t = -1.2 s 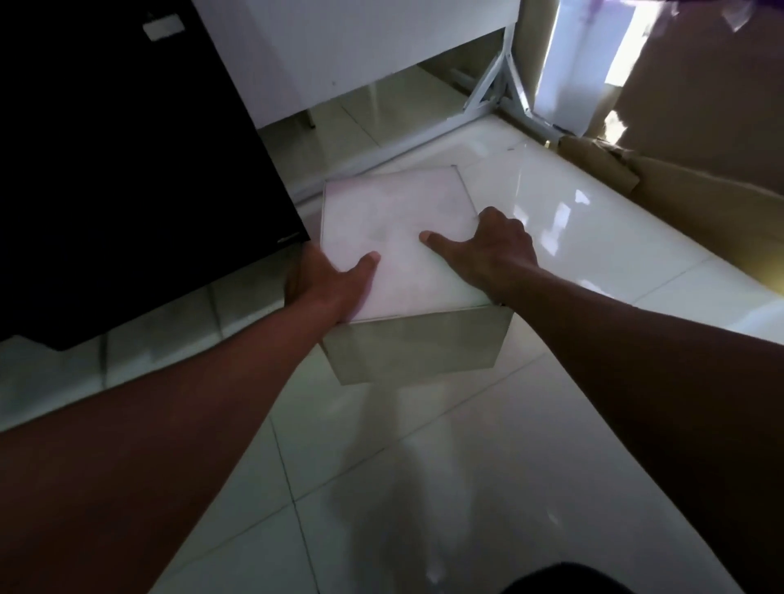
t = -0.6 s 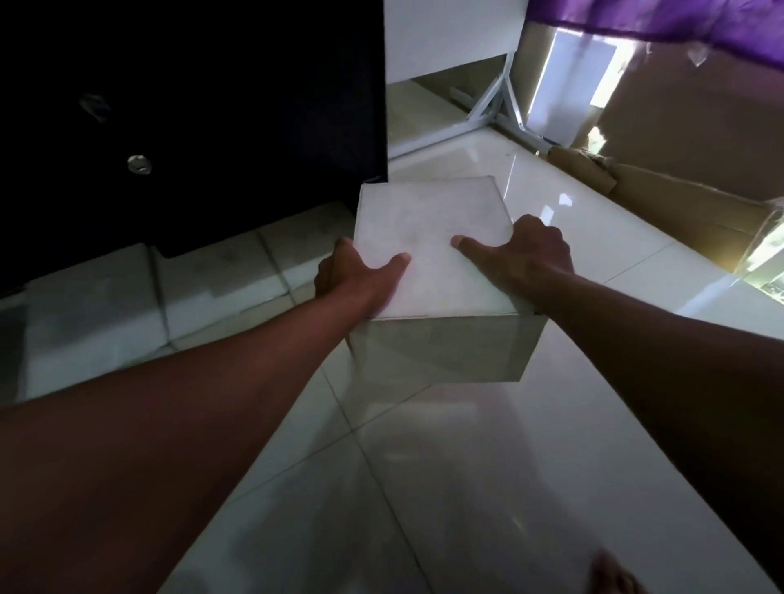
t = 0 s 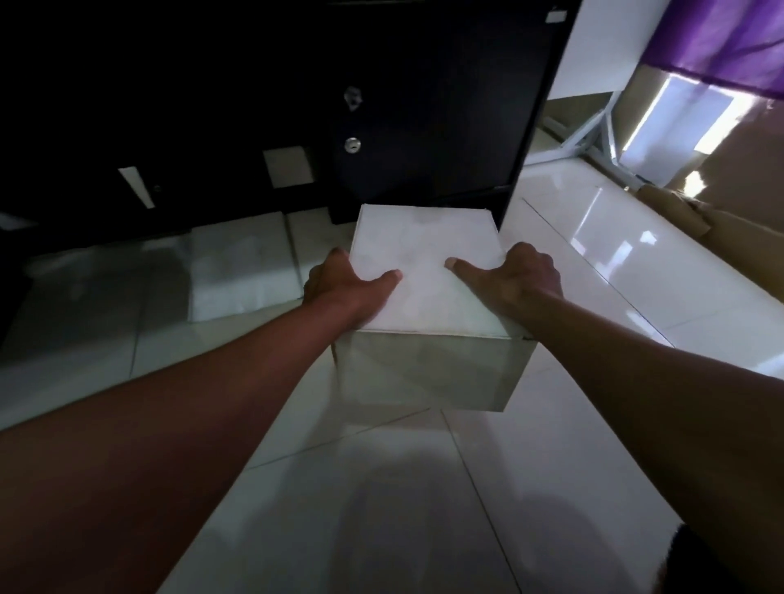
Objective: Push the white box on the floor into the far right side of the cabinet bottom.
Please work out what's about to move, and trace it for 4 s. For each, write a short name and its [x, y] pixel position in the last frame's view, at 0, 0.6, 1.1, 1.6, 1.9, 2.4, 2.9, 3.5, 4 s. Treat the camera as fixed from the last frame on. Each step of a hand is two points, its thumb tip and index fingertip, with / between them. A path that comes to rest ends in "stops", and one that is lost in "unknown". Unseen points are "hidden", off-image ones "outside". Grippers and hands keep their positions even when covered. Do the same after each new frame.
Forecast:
white cardboard box: [429, 300] [209, 335] [58, 330] [61, 322] [83, 342] [117, 356] [102, 360] [115, 330] [126, 305]
left hand: [400, 266]/[352, 259] [157, 308]/[128, 313] outside outside [32, 341]/outside [77, 359]/[40, 359] [101, 400]/[79, 351] [121, 374]/[117, 326] [129, 345]/[124, 301]
right hand: [448, 255]/[498, 268] [218, 288]/[291, 283] [64, 286]/[161, 272] [71, 284]/[153, 268] [93, 312]/[168, 295] [129, 334]/[185, 312] [120, 395]/[134, 365] [144, 368]/[183, 310] [163, 336]/[199, 286]

